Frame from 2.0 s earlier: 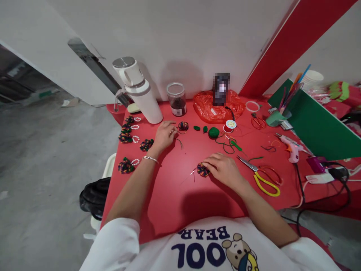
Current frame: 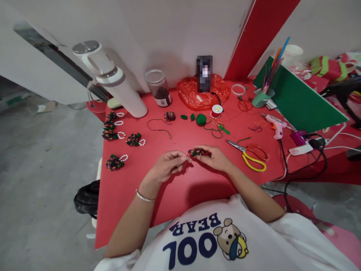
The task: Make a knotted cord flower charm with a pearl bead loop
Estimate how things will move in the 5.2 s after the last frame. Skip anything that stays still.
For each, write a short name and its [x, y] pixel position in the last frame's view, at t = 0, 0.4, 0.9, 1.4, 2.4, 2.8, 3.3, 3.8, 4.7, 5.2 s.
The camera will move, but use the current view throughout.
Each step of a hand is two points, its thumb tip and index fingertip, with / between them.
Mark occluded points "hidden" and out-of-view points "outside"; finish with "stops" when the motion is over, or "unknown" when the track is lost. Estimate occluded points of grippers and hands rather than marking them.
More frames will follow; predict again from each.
multicolored knotted cord flower: [197, 153] [198, 160] [197, 162] stops
pearl bead string: [185, 160] [183, 155] [184, 156] [183, 158] [181, 156] [180, 156] [179, 154] [184, 165] [179, 160] [177, 157]
left hand: [188, 157]/[188, 160] [188, 148]/[189, 153] [189, 149]/[187, 152] [189, 150]/[188, 153] [187, 148]/[185, 152] [186, 147]/[184, 150] [178, 145]/[177, 149] [190, 162]/[191, 165] [192, 155]/[191, 158] [176, 152]/[177, 154]
right hand: [196, 157]/[192, 150] [199, 157]/[194, 154] [197, 159]/[191, 156] [196, 156]/[192, 155] [194, 160]/[190, 160] [193, 164]/[191, 159] [202, 155]/[196, 154] [200, 161]/[194, 159] [192, 152]/[190, 155] [187, 148]/[185, 148]

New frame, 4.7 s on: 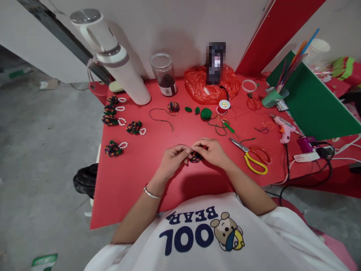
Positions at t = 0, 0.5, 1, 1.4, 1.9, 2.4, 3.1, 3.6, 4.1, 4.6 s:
pearl bead string: [179, 154] [177, 151] [159, 147] [175, 152] [183, 150] [184, 157] [189, 160] hidden hidden hidden
left hand: [193, 150]/[191, 153] [177, 145]/[177, 148] [166, 142]/[167, 143] [179, 146]/[178, 149] [190, 149]/[188, 151] [193, 155]/[195, 156] [192, 157]/[190, 161] unknown
right hand: [193, 147]/[191, 150] [188, 142]/[186, 142] [177, 146]/[179, 149] [188, 140]/[187, 139] [190, 140]/[187, 137] [191, 140]/[188, 136] [198, 142]/[195, 139] [185, 137]/[182, 136] [191, 138]/[191, 137] [189, 140]/[191, 140]

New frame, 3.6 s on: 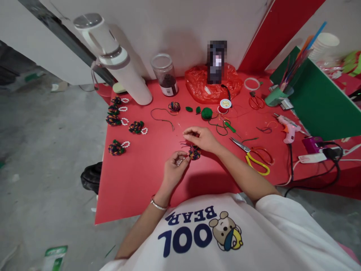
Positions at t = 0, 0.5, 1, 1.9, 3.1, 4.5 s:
pearl bead string: hidden hidden hidden [193, 164] [199, 169] [190, 164]
right hand: [184, 137]/[182, 135] [190, 137]/[191, 137] [189, 139]/[191, 139] [199, 145]/[197, 145] [201, 160]/[200, 164] [198, 150]/[193, 151]

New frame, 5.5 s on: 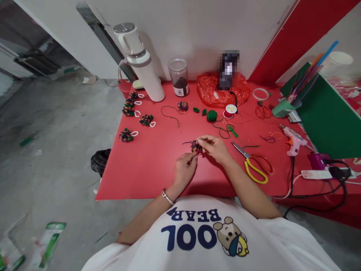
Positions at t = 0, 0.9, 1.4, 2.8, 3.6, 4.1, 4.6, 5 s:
multicolored knotted cord flower: [196, 147] [197, 145] [197, 144] [198, 145] [199, 145] [200, 140] stops
left hand: [195, 157]/[199, 154] [194, 151]/[196, 151] [195, 148]/[197, 149] unknown
right hand: [197, 141]/[196, 142] [203, 131]/[198, 130] [202, 136]/[200, 136] [199, 143]/[199, 144] [201, 146]/[199, 146] [200, 144]/[198, 144] stops

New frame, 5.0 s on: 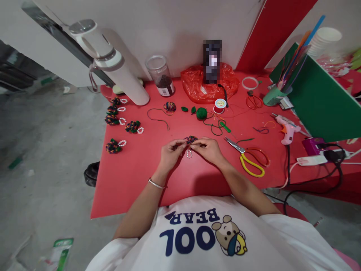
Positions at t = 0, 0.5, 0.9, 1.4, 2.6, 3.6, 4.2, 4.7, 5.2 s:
yellow-handled scissors: [244, 157] [244, 157] [244, 157] [238, 151] [243, 156] stops
left hand: [188, 145]/[186, 142] [188, 145]/[186, 142] [186, 145]/[184, 142] [185, 146]/[184, 142] [183, 146]/[184, 143] [183, 145]/[182, 143] [181, 145]/[179, 142] [182, 141]/[181, 144] [180, 140]/[179, 144]
right hand: [191, 146]/[190, 145] [191, 145]/[190, 143] [189, 148]/[190, 150] [236, 151]/[234, 149] [187, 147]/[187, 148] [189, 145]/[188, 145] [189, 145]/[188, 145] [190, 144]/[189, 145] [191, 141]/[189, 142]

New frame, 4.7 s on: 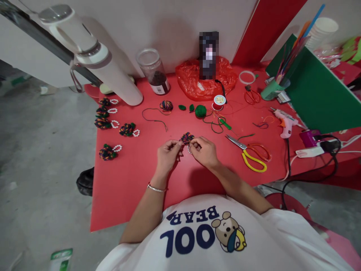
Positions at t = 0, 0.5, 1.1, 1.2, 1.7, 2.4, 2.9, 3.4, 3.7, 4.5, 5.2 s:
multicolored knotted cord flower: [187, 139] [186, 140] [186, 138] [186, 138] [188, 137] [186, 138] [187, 139] [187, 138] [184, 140] [181, 140] [178, 138]
left hand: [183, 142]/[182, 145] [182, 141]/[180, 145] [181, 141]/[180, 143] [182, 142]/[180, 143] [188, 143]/[186, 144] [185, 140]/[182, 142] [188, 142]/[186, 144] [188, 142]/[187, 145] [185, 141]/[184, 143] [181, 139]/[178, 142] [174, 136]/[171, 141]
right hand: [191, 144]/[190, 146] [192, 141]/[190, 142] [189, 143]/[189, 144] [189, 144]/[189, 145] [189, 143]/[187, 145] [189, 144]/[187, 144] [189, 144]/[186, 145] [189, 144]/[185, 145] [185, 146]/[185, 139] [184, 144]/[182, 144] [183, 143]/[182, 143]

